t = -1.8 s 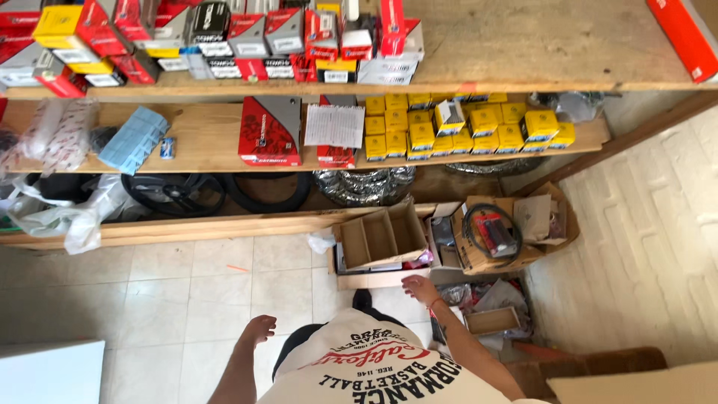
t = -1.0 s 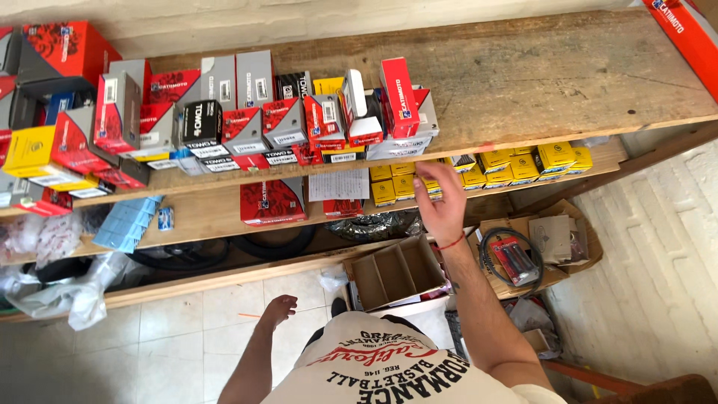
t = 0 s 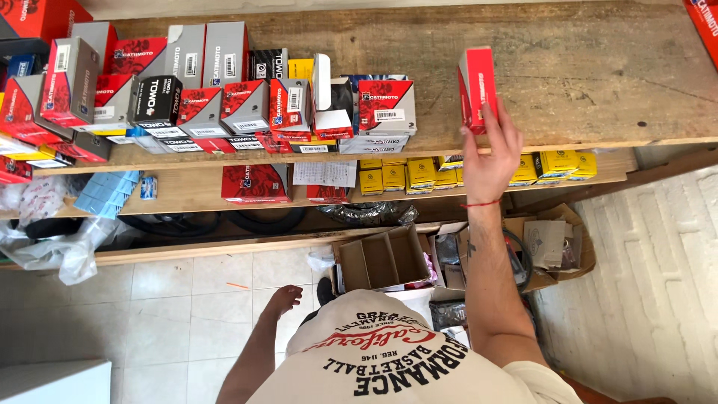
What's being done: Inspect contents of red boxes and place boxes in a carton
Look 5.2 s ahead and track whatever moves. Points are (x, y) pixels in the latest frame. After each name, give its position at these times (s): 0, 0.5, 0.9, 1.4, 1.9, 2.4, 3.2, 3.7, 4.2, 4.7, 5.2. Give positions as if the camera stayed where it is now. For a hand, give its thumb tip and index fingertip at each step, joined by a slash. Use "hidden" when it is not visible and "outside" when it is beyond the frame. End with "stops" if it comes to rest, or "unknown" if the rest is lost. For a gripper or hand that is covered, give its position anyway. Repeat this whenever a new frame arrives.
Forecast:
square red and grey box: (386, 107) (386, 107) (386, 108) (438, 114) (450, 118) (445, 115) stops
red and grey box with white flaps: (333, 103) (333, 103) (333, 103) (333, 103) (333, 103) (333, 103) (339, 97) (378, 145) (430, 191) (479, 225) (518, 256)
clear plastic bag: hidden hidden hidden hidden hidden hidden hidden hidden hidden (482, 233) (518, 259)
left hand: (306, 286)/(306, 287) (311, 294)/(312, 295) (303, 298)/(310, 297) (310, 293)/(310, 293) (312, 280)/(313, 281) (302, 295)/(304, 295) (288, 287)/(291, 287) (345, 213)/(350, 181) (423, 215)/(413, 169) (435, 200)/(458, 196) (506, 274)/(508, 235)
right hand: (463, 128)/(483, 104) (455, 126)/(475, 100) (382, 146)/(398, 83) (426, 142)/(452, 123) (443, 144)/(467, 124) (400, 136)/(418, 104) (338, 138)/(349, 102) (375, 182)/(395, 158) (446, 225)/(474, 197) (499, 253)/(515, 214) (511, 282)/(542, 267)

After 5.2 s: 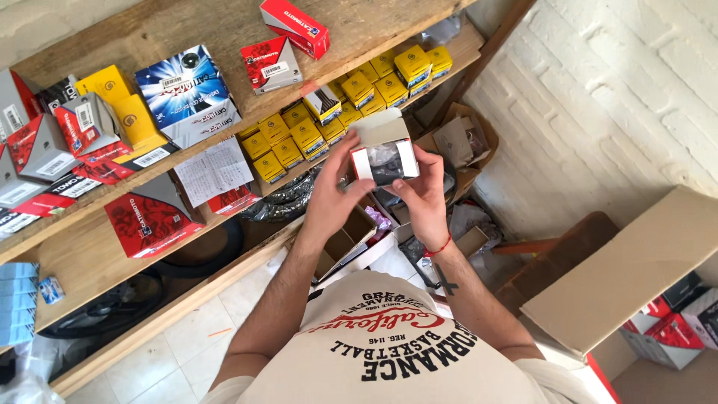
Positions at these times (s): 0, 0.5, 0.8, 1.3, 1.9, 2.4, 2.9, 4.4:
red and grey box with white flaps: (383, 155) (381, 216) (407, 263) (479, 338) outside outside outside outside
clear plastic bag: (384, 157) (379, 223) (405, 269) (477, 340) outside outside outside outside
left hand: (364, 172)/(360, 140) (368, 244)/(366, 199) (369, 259)/(389, 222) (448, 311)/(466, 308) outside outside outside outside
right hand: (398, 182)/(414, 155) (410, 235)/(422, 211) (437, 294)/(465, 264) (498, 385)/(527, 365) outside outside outside outside

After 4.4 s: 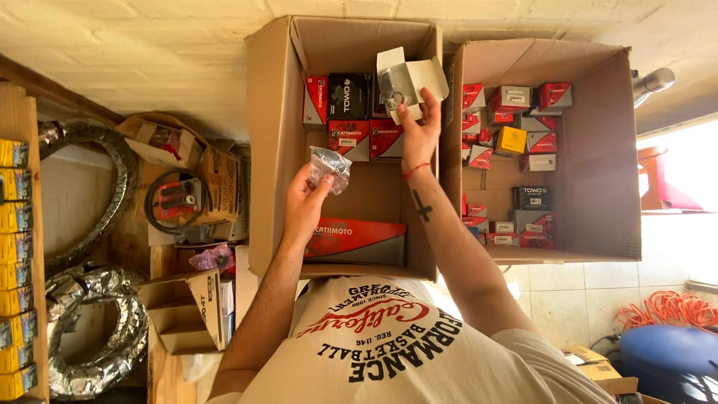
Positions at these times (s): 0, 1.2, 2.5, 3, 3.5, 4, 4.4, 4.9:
clear plastic bag: (329, 169) (351, 135) (371, 176) (380, 173) (368, 181) (407, 167) (398, 168) (385, 170)
small black turn signal with wires: (330, 174) (352, 142) (376, 173) (383, 172) (374, 178) (345, 171) (352, 177) (342, 174)
left hand: (332, 174)/(328, 162) (341, 149)/(341, 128) (357, 190)/(364, 170) (357, 189)/(365, 174) (355, 189)/(360, 178) (319, 179)/(318, 166) (326, 188)/(328, 181) (318, 179)/(322, 172)
right hand: (399, 106)/(422, 88) (383, 131)/(382, 112) (386, 178)/(385, 159) (398, 172)/(395, 158) (385, 183)/(387, 171) (428, 169)/(439, 145) (423, 176)/(420, 167) (413, 176)/(410, 159)

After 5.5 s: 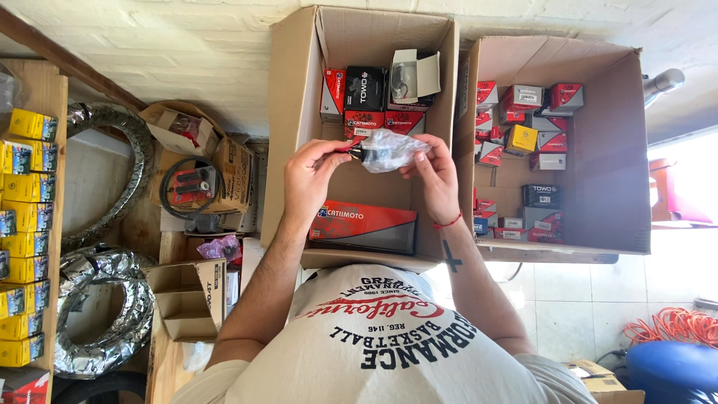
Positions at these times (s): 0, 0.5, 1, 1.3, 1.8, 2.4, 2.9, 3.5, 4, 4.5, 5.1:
red and grey box with white flaps: (414, 77) (414, 77) (414, 77) (414, 77) (414, 77) (414, 77) (413, 77) (399, 81) (389, 127) (381, 139) (381, 143)
clear plastic bag: (392, 150) (381, 159) (367, 159) (374, 153) (379, 151) (350, 133) (350, 127) (348, 111) (374, 127) (379, 142) (377, 153)
small black turn signal with wires: (372, 151) (377, 161) (367, 160) (374, 155) (378, 156) (357, 146) (357, 138) (356, 122) (377, 136) (380, 146) (377, 156)
left hand: (347, 153)/(346, 143) (366, 158)/(370, 147) (364, 149)/(366, 143) (367, 148)/(375, 137) (367, 152)/(377, 130) (350, 140)/(352, 129) (348, 130)/(352, 121) (347, 115)/(346, 103) (367, 130)/(366, 120) (357, 144)/(371, 137) (363, 151)/(366, 143)
right hand: (422, 151)/(418, 135) (394, 157)/(394, 134) (381, 164)/(382, 143) (371, 172)/(384, 152) (389, 151)/(390, 155) (399, 115)/(395, 114) (401, 88)/(412, 109) (402, 102)/(405, 106) (409, 133)/(402, 136) (402, 146)/(391, 150) (402, 149)/(391, 155)

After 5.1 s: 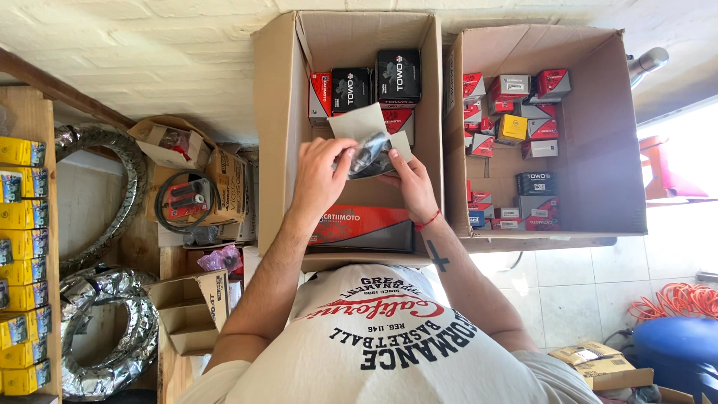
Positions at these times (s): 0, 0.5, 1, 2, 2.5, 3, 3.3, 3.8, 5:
red and grey box with white flaps: (370, 144) (367, 143) (367, 145) (390, 127) (367, 152) (372, 159) (368, 152) (368, 147) (331, 115)
clear plastic bag: (367, 155) (367, 152) (369, 158) (387, 137) (370, 158) hidden hidden hidden hidden
small black turn signal with wires: (367, 157) (367, 154) (369, 160) (387, 139) hidden hidden hidden hidden hidden
left hand: (353, 153)/(355, 145) (365, 169)/(357, 144) (354, 152)/(369, 144) (335, 147)/(336, 128) (357, 155)/(348, 135) (351, 158)/(357, 142) (359, 170)/(364, 152) (363, 163)/(375, 155) (292, 134)/(280, 117)
right hand: (392, 148)/(382, 155) (389, 149)/(381, 155) (389, 147)/(377, 156) (403, 131)/(400, 131) (400, 138)/(379, 136) (382, 152)/(379, 146) (399, 138)/(384, 131) (384, 146)/(381, 125) (341, 129)/(342, 126)

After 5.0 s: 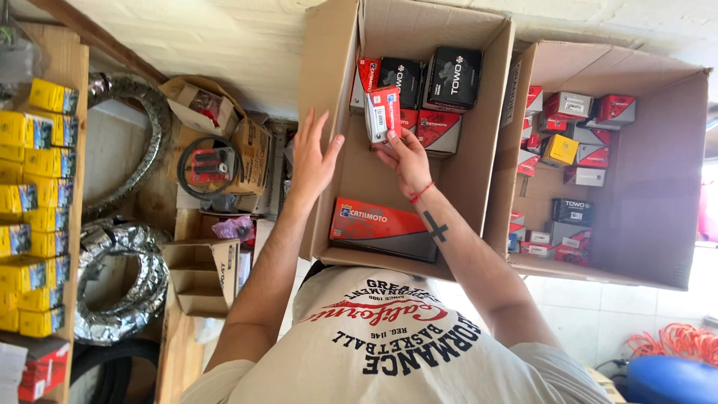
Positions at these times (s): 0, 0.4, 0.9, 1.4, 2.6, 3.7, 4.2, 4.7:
red and grey box with white flaps: (383, 114) (354, 137) (355, 128) (355, 128) (355, 128) hidden hidden hidden
left hand: (342, 133)/(331, 111) (327, 140)/(322, 113) (325, 140)/(320, 113) (328, 138)/(324, 114) outside outside outside outside
right hand: (390, 131)/(389, 126) (355, 146)/(360, 149) (360, 145)/(363, 152) (342, 157)/(346, 160) (312, 364)/(306, 368) outside outside outside

